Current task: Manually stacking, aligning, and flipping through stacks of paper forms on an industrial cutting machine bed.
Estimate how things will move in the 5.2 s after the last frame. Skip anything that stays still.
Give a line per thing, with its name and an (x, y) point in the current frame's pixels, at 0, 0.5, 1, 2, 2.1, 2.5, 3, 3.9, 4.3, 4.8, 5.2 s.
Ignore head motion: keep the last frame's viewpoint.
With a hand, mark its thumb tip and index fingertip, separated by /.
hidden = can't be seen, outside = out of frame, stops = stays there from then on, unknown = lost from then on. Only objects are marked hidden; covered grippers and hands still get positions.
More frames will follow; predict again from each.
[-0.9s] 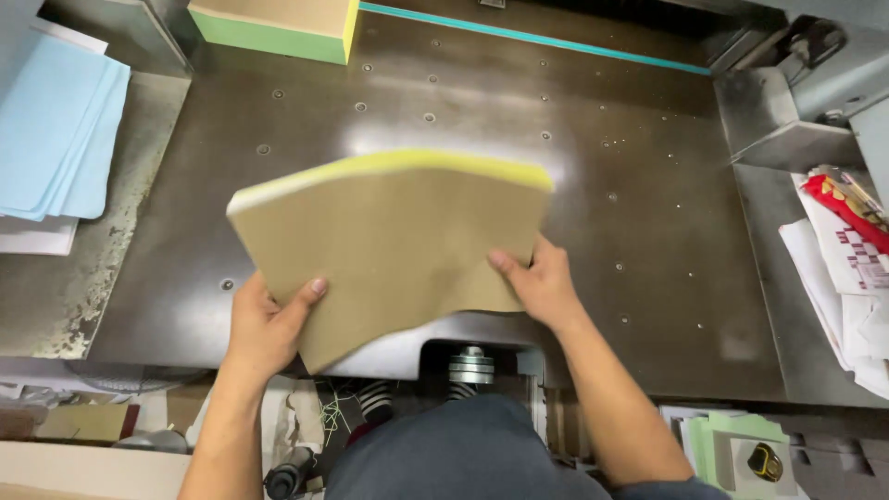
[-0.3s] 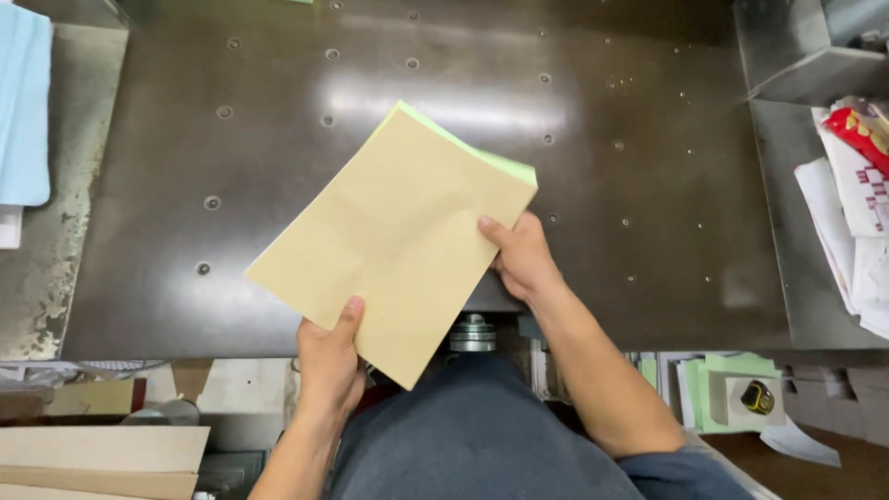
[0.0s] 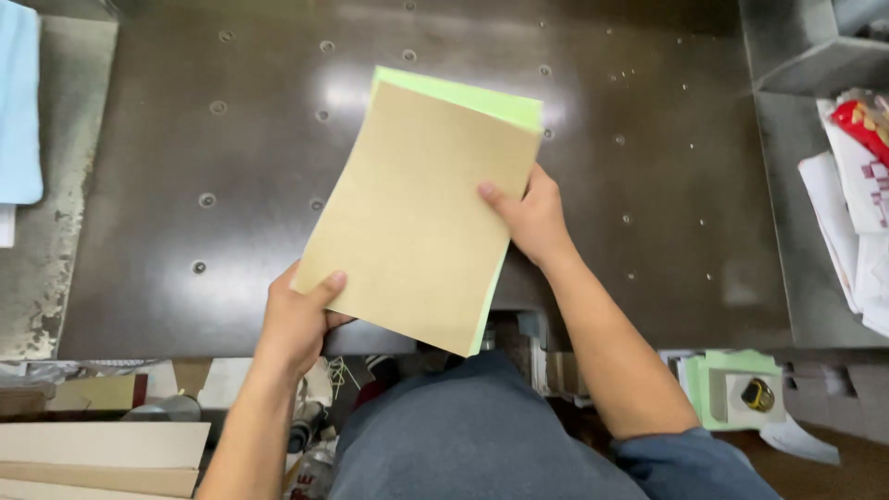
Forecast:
stack of paper forms with brown cover: (421, 211) (429, 227) (443, 243) (486, 159) (494, 158) (455, 198) (456, 193) (444, 220) (385, 224) (388, 214) (406, 281)
left hand: (332, 274)/(345, 262) (366, 203)/(351, 166) (379, 242)/(342, 167) (328, 195)/(304, 140) (328, 212)/(304, 168) (355, 249)/(314, 197) (374, 220)/(356, 190) (373, 258)/(358, 235) (333, 219)/(277, 184) (350, 227)/(278, 181) (381, 253)/(372, 184)
right hand: (489, 185)/(490, 160) (490, 192)/(487, 166) (487, 199)/(486, 173) (606, 207)/(600, 180) (609, 215)/(609, 189) (554, 208)/(554, 182) (524, 201)/(536, 172) (503, 250)/(506, 220) (432, 204)/(446, 176) (357, 231)/(378, 181) (447, 180)/(468, 103)

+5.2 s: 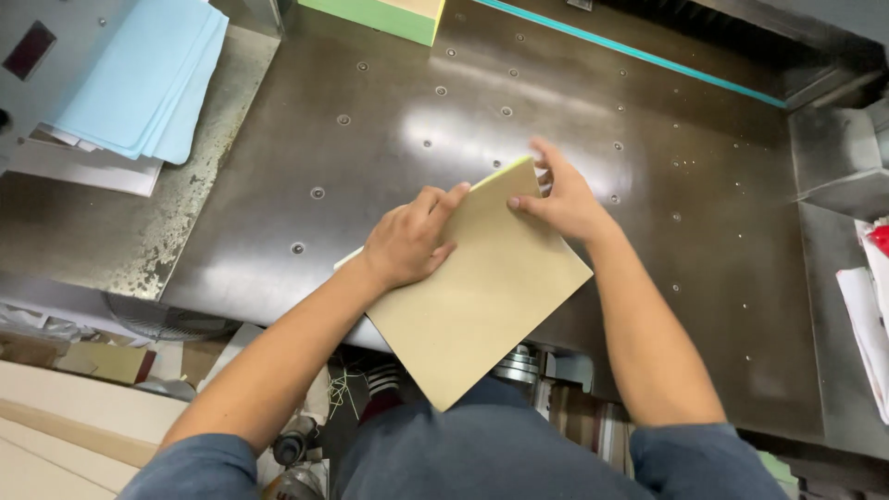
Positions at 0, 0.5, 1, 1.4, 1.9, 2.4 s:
stack of paper forms with brown cover: (468, 278) (510, 205) (533, 230) (532, 240) (496, 263) (476, 314)
left hand: (451, 248)/(463, 184) (415, 173)/(414, 152) (430, 226)/(418, 192) (423, 245)/(414, 208) (422, 233)/(408, 191) (425, 380)/(400, 357)
right hand: (519, 196)/(551, 134) (619, 202)/(635, 179) (619, 254)/(631, 237) (599, 283)/(609, 263) (568, 303)/(574, 277) (529, 371)/(528, 349)

